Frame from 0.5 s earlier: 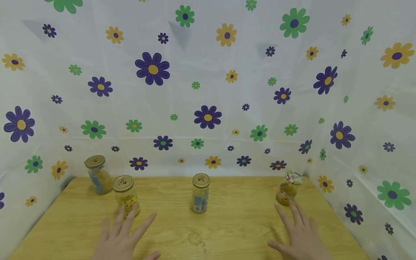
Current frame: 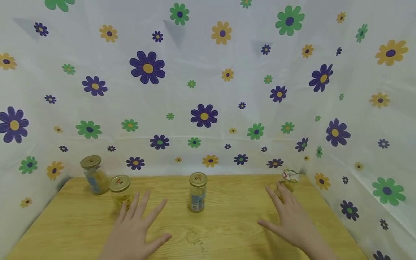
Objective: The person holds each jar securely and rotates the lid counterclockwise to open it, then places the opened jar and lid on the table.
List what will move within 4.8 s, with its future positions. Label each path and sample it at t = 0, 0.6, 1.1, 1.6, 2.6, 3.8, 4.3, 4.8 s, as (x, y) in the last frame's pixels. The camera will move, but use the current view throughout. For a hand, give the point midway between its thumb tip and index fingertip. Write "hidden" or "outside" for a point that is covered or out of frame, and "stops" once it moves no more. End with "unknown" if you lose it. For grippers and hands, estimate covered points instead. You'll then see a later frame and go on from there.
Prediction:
glass jar with blue label: (197, 196) (197, 196) (197, 196) (197, 196) (200, 197) (203, 206) (208, 210) (212, 213)
gold metal jar lid: (198, 179) (198, 179) (198, 179) (198, 179) (200, 180) (204, 188) (209, 192) (215, 197)
left hand: (166, 210) (174, 189) (182, 185) (193, 185) (198, 190) (204, 198) (210, 201) (215, 205)
right hand: (251, 197) (236, 181) (224, 174) (212, 172) (194, 178) (195, 185) (200, 188) (204, 194)

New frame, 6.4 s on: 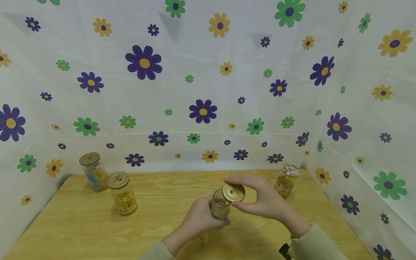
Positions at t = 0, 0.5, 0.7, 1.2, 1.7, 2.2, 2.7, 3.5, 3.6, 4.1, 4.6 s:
glass jar with blue label: (220, 209) (226, 207) (227, 206) (228, 205) (231, 203) (243, 201) (247, 204) (255, 203) (257, 202) (264, 201) (268, 200)
gold metal jar lid: (233, 192) (253, 191) (261, 193) (268, 202) (273, 217) (276, 234) stops
left hand: (221, 207) (226, 205) (227, 205) (227, 204) (230, 202) (240, 201) (244, 204) (252, 200) (252, 200) (259, 198) (262, 197)
right hand: (221, 188) (239, 187) (246, 188) (253, 196) (256, 212) (259, 226) (260, 231) stops

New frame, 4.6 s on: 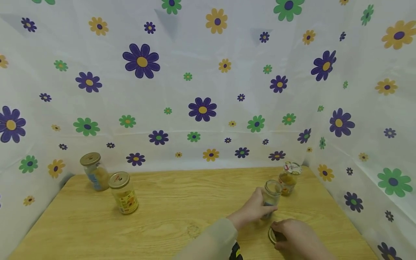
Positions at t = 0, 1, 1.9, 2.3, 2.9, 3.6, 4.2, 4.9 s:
left hand: (263, 195) (264, 197) (242, 196) (219, 184) (190, 160) (150, 158) (125, 165) (123, 178)

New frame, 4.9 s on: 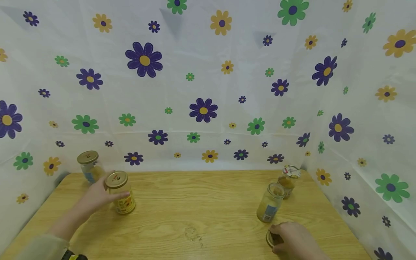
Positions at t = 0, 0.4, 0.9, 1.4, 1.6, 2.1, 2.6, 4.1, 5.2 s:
glass jar with yellow label: (122, 198) (121, 196) (122, 197) (122, 198) (122, 198) (121, 198) (120, 197) (145, 189) (173, 188)
gold metal jar lid: (116, 179) (116, 179) (117, 180) (117, 181) (117, 180) (117, 180) (116, 179) (145, 168) (173, 169)
left hand: (121, 178) (126, 183) (126, 185) (129, 189) (128, 189) (128, 189) (128, 188) (152, 182) (178, 184)
right hand: (261, 238) (261, 238) (261, 238) (263, 238) (263, 239) (262, 238) (260, 238) (256, 226) (235, 171)

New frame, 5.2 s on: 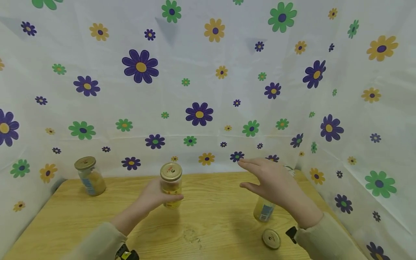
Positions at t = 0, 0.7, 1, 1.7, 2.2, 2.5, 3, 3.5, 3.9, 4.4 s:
glass jar with yellow label: (172, 190) (190, 200) (197, 207) (202, 214) (200, 212) (202, 213) (202, 216) (203, 215) (204, 214) (205, 210)
gold metal jar lid: (171, 172) (191, 181) (199, 188) (204, 195) (203, 193) (204, 194) (206, 197) (207, 198) (208, 196) (211, 191)
left hand: (176, 187) (194, 197) (201, 202) (207, 209) (205, 204) (205, 207) (205, 213) (205, 213) (207, 212) (206, 208)
right hand: (231, 172) (205, 172) (197, 178) (190, 191) (191, 190) (192, 192) (193, 195) (195, 195) (197, 194) (199, 190)

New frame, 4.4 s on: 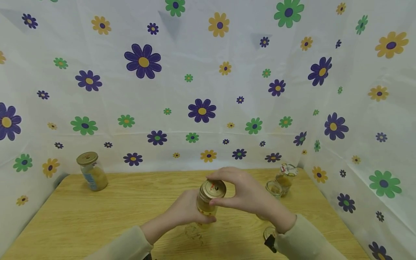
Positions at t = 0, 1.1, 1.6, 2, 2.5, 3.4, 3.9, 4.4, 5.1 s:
glass jar with yellow label: (207, 207) (204, 193) (204, 190) (206, 189) (210, 190) (214, 194) (218, 198) (220, 202) (222, 203)
gold metal jar lid: (213, 188) (225, 185) (230, 193) (233, 202) (233, 214) (231, 234) (231, 243) stops
left hand: (208, 205) (207, 194) (206, 191) (208, 191) (212, 191) (215, 193) (219, 196) (219, 199) (221, 201)
right hand: (201, 187) (212, 182) (218, 189) (220, 198) (221, 209) (219, 229) (218, 237) stops

